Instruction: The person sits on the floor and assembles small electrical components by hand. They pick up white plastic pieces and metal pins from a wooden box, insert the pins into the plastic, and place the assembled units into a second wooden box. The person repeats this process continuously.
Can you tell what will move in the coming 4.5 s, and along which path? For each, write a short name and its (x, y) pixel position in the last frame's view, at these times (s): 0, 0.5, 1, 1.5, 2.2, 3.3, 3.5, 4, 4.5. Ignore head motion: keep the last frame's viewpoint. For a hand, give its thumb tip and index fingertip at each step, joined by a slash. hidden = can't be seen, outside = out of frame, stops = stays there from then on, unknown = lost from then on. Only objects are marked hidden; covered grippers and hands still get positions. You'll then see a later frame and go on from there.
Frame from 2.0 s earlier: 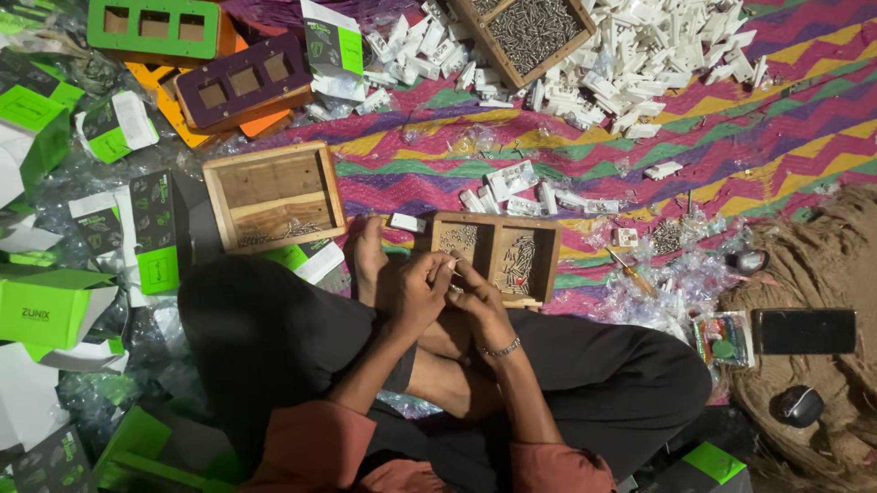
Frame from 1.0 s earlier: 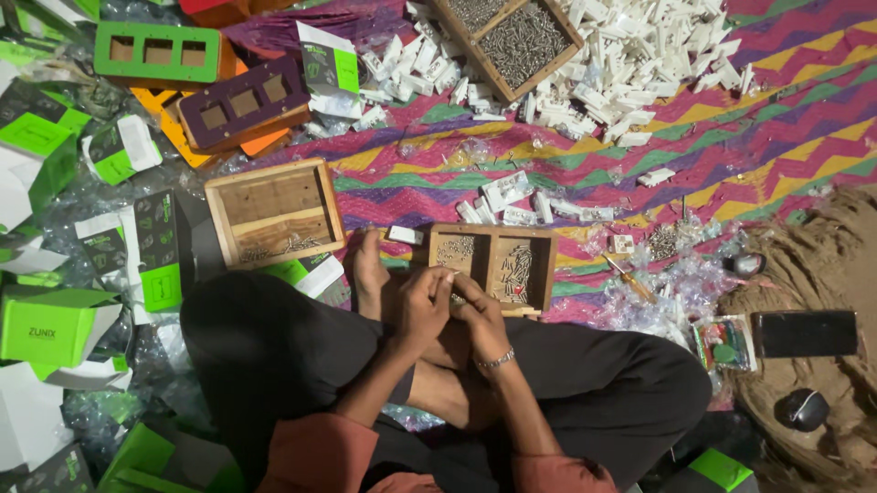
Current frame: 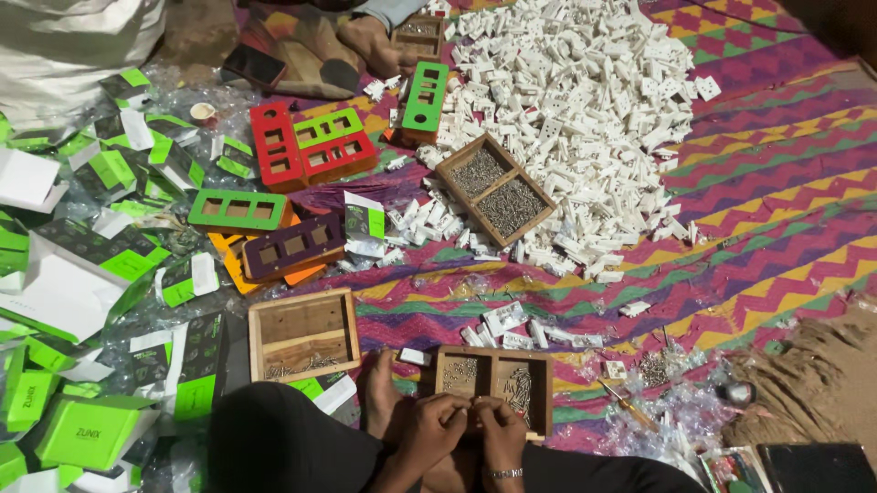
left hand: (464, 411)/(469, 403) (468, 403)/(468, 407) (461, 404)/(460, 403) (461, 409)/(457, 407) (464, 405)/(459, 404) (461, 402)/(457, 400) (461, 398)/(457, 399) (456, 395)/(468, 402) (454, 403)/(466, 408)
right hand: (477, 396)/(472, 395) (467, 407)/(471, 403) (462, 409)/(462, 394) (458, 421)/(464, 394) (469, 416)/(468, 400) (467, 418)/(467, 392) (467, 414)/(467, 396) (505, 402)/(509, 388) (456, 425)/(457, 416)

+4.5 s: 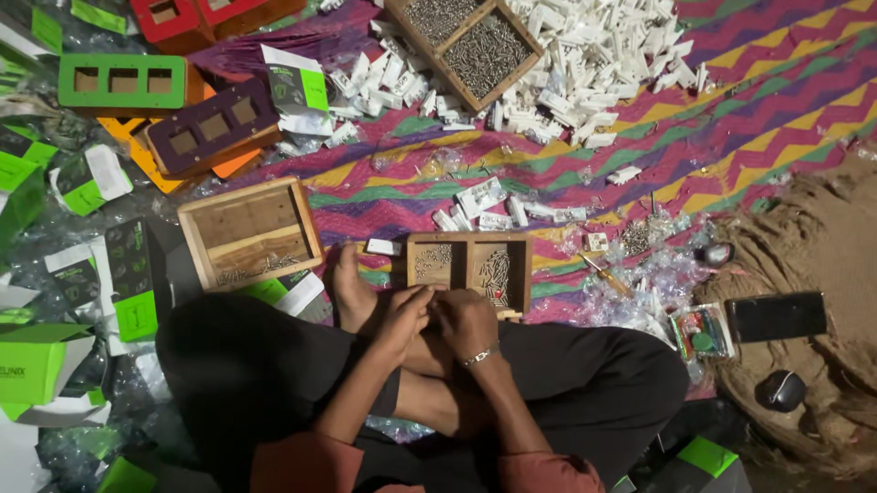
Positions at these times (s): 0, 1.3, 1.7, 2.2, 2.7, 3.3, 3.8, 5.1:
left hand: (434, 285)/(447, 288) (437, 292)/(436, 289) (434, 289)/(433, 288) (434, 283)/(432, 282) (432, 284)/(431, 282) (409, 287)/(408, 282) (416, 286)/(413, 283) (428, 283)/(441, 281)
right hand: (436, 306)/(437, 297) (445, 314)/(440, 285) (450, 299)/(450, 290) (450, 299)/(448, 283) (447, 301)/(445, 286) (421, 294)/(422, 282) (432, 290)/(437, 290) (432, 294)/(438, 291)

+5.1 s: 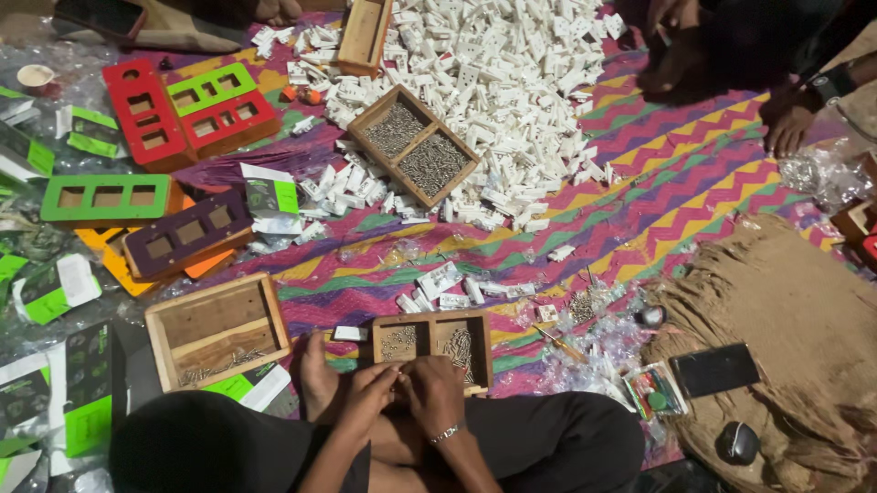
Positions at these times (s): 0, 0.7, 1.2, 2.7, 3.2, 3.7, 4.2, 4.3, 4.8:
left hand: (397, 365)/(410, 362) (406, 369)/(415, 372) (413, 369)/(416, 370) (412, 369)/(410, 377) (416, 372)/(414, 380) (413, 371)/(413, 374) (409, 373)/(405, 377) stops
right hand: (402, 376)/(408, 372) (412, 372)/(408, 364) (418, 368)/(424, 368) (416, 377)/(413, 367) (417, 378)/(418, 368) (418, 376)/(420, 372) (415, 384)/(420, 375) (412, 391)/(415, 365) (417, 384)/(414, 372)

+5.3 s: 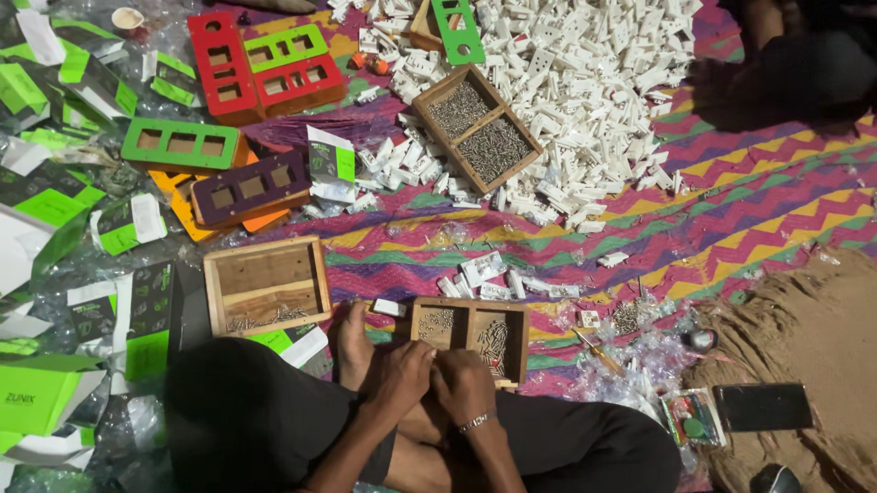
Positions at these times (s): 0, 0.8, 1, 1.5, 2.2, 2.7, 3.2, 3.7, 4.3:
left hand: (430, 350)/(429, 351) (431, 344)/(444, 347) (429, 344)/(442, 347) (433, 350)/(446, 345) (430, 345)/(436, 359) (415, 330)/(432, 338) (402, 325)/(439, 328) (415, 335)/(440, 334) (433, 350)/(432, 353)
right hand: (437, 369)/(439, 356) (431, 374)/(435, 355) (429, 375)/(430, 367) (437, 360)/(443, 358) (431, 361)/(431, 348) (478, 345)/(479, 340) (434, 366)/(437, 344) (431, 369)/(438, 360) (444, 373)/(443, 356)

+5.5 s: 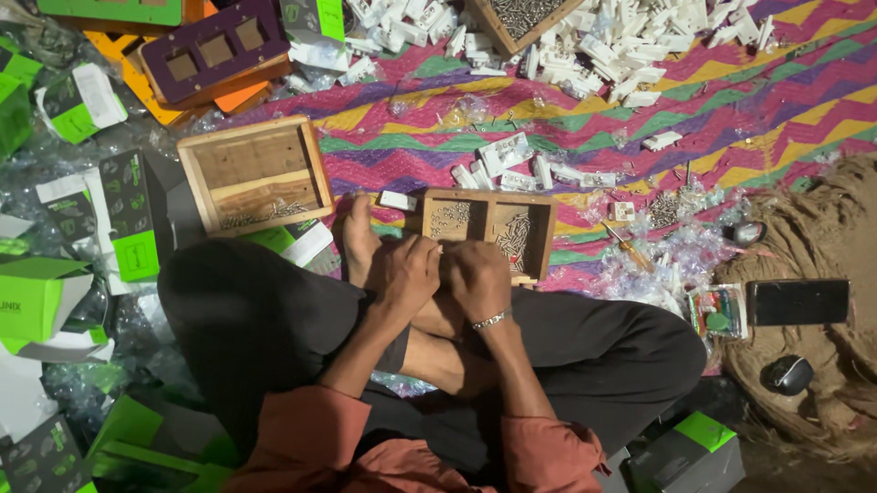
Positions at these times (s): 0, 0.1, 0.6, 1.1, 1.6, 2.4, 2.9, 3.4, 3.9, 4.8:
left hand: (439, 246)/(436, 248) (441, 246)/(438, 248) (445, 240)/(460, 236) (430, 232)/(458, 233) (453, 250)/(458, 252) (455, 252)/(456, 252) (439, 242)/(441, 245) (410, 229)/(401, 208) (452, 252)/(454, 249) (446, 257)/(444, 254)
right hand: (456, 262)/(454, 250) (452, 259)/(452, 251) (479, 252)/(483, 238) (451, 260)/(454, 254) (461, 252)/(460, 248) (461, 251)/(459, 251) (464, 250)/(457, 252) (462, 253)/(458, 246) (471, 242)/(460, 243) (486, 245)/(472, 252)

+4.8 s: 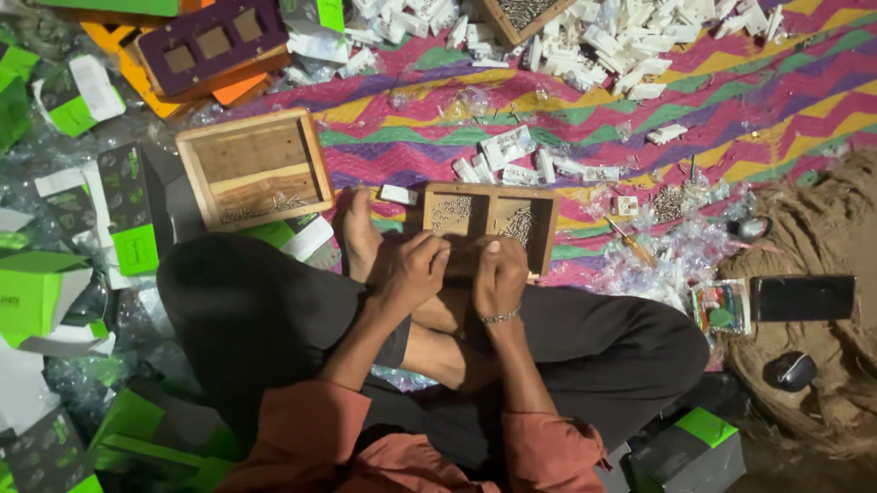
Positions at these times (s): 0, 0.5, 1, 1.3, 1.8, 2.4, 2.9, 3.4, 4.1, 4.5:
two-compartment wooden tray of screws and metal parts: (488, 230) (488, 230) (488, 230) (488, 230) (488, 230) (498, 228) (523, 222) stops
left hand: (447, 251)/(445, 249) (439, 249)/(444, 244) (434, 247)/(437, 243) (431, 247)/(435, 240) (447, 239)/(445, 245) (436, 243)/(432, 247) (412, 258)/(402, 256) (399, 297)/(392, 285) (424, 342)/(413, 342) (412, 318)/(409, 316)
right hand: (487, 240)/(473, 247) (481, 241)/(465, 245) (474, 243)/(460, 244) (467, 244)/(455, 242) (457, 249)/(461, 247) (478, 252)/(504, 236) (475, 243)/(477, 233) (477, 266)/(477, 250) (380, 277)/(369, 269) (363, 271)/(369, 264)

